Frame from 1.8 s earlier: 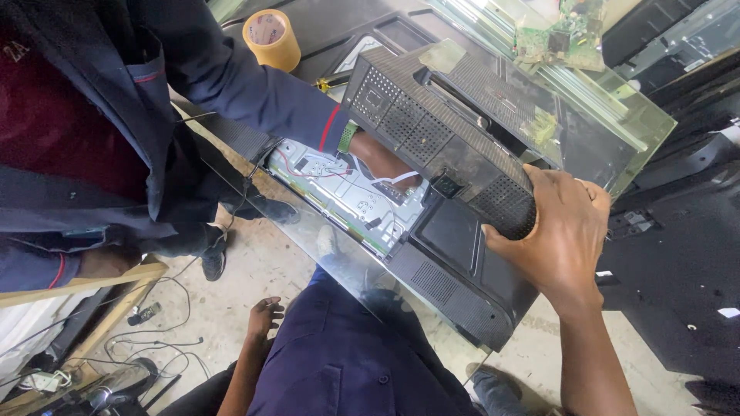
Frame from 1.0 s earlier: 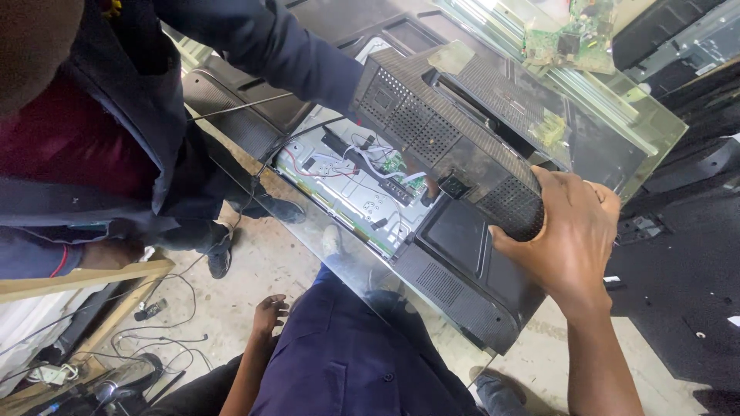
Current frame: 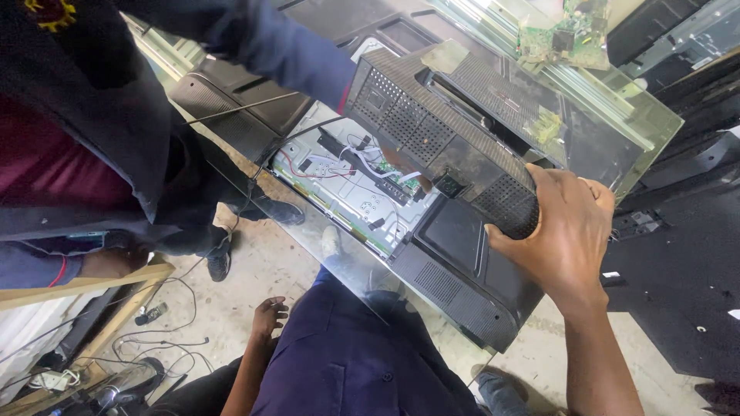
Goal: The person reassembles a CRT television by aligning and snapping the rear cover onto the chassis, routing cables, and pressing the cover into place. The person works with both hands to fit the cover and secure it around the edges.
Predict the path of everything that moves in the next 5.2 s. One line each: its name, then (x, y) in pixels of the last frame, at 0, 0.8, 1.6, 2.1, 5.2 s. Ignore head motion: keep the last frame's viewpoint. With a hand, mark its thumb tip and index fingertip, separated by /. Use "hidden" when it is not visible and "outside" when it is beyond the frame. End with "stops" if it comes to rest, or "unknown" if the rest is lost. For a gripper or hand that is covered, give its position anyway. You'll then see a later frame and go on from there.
black plastic TV rear cover: (453, 136) (456, 139) (444, 141) (445, 147) (430, 157)
left hand: (279, 304)/(285, 297) (278, 296)/(285, 292) (267, 217)/(268, 228) (263, 186)/(257, 198) (196, 313)/(200, 312)
right hand: (492, 227)/(526, 169) (491, 228)/(525, 174) (448, 243)/(484, 203) (429, 248)/(461, 226) (422, 248)/(434, 216)

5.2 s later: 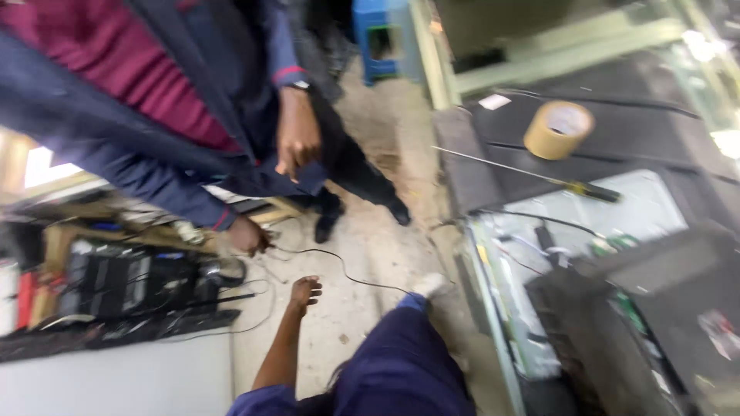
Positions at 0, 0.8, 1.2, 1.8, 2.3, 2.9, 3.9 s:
black plastic TV rear cover: (647, 329) (675, 328) (699, 332) outside outside outside outside
left hand: (320, 275)/(321, 276) (427, 298)/(422, 300) (487, 331)/(479, 333) (562, 342)/(570, 327) (541, 319)/(542, 311) (610, 356)/(613, 342) (563, 379)/(575, 363)
right hand: (571, 403)/(604, 383) outside outside outside outside outside outside

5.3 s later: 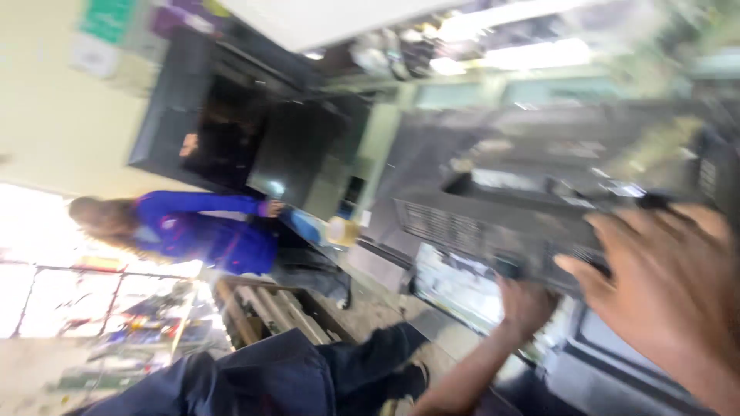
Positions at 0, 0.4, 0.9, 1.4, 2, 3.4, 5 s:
black plastic TV rear cover: (555, 191) (530, 197) (456, 177) (422, 195) (439, 198) stops
black plastic port bracket strip: hidden hidden hidden (574, 220) (574, 220) (551, 245) (564, 250)
left hand: (568, 286)/(559, 263) (541, 284)/(529, 283) (499, 318)/(500, 319) (510, 309)/(502, 311) (541, 289)/(537, 291) (543, 286)/(539, 293) (539, 291)/(526, 298)
right hand: (563, 259)/(595, 227) (579, 255)/(583, 229) (483, 249)/(482, 212) (472, 233)/(463, 209) (548, 221)/(548, 219) (573, 310)/(562, 271) (571, 303)/(558, 275)

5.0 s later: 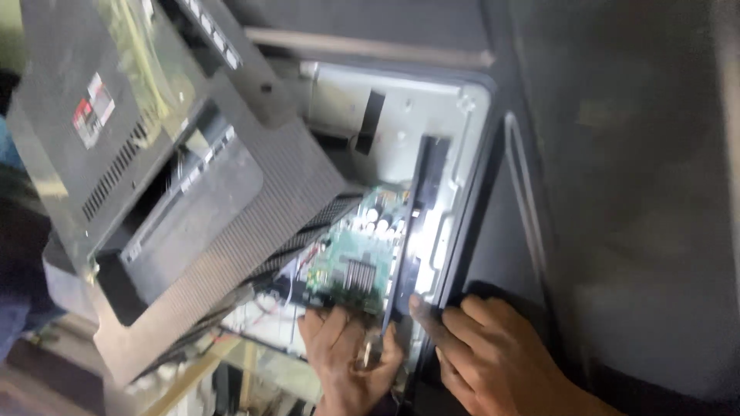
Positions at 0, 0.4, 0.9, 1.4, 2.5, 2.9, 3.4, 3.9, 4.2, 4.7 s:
black plastic TV rear cover: (162, 173) (162, 173) (162, 173) (162, 173) (162, 173) (162, 173) (162, 173) (141, 169) (163, 164) (109, 181)
black power cord: hidden hidden hidden hidden hidden hidden outside (155, 360) (167, 354) (160, 362)
black plastic port bracket strip: (416, 237) (414, 235) (407, 223) (414, 227) (427, 227) (407, 222) stops
left hand: (388, 327)/(368, 351) (388, 323)/(373, 331) unknown
right hand: (437, 349)/(414, 302) (447, 139)/(440, 107) (440, 137)/(421, 134) (435, 144)/(424, 121) (444, 174)/(449, 128) (464, 156)/(450, 97) (426, 387)/(454, 328) (205, 323)/(114, 280) (228, 299)/(166, 263) (158, 336)/(84, 278)

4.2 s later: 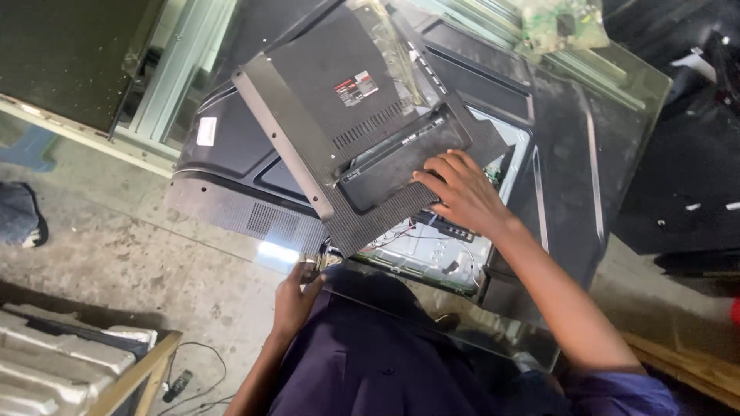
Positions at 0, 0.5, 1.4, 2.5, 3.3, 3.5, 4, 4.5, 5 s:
left hand: (326, 276)/(316, 270) (314, 285)/(307, 276) (306, 284)/(305, 275) (313, 279)/(312, 273) (315, 278)/(314, 274) (316, 278)/(314, 273) (316, 278)/(314, 272) (317, 279)/(304, 282) (314, 275)/(309, 273)
right hand: (432, 205)/(416, 177) (423, 211)/(419, 168) (419, 327)/(403, 289) (588, 330)/(556, 283) (586, 323)/(555, 275) (586, 324)/(555, 275) (583, 321)/(553, 274) (424, 233)/(449, 190) (429, 212)/(417, 177)

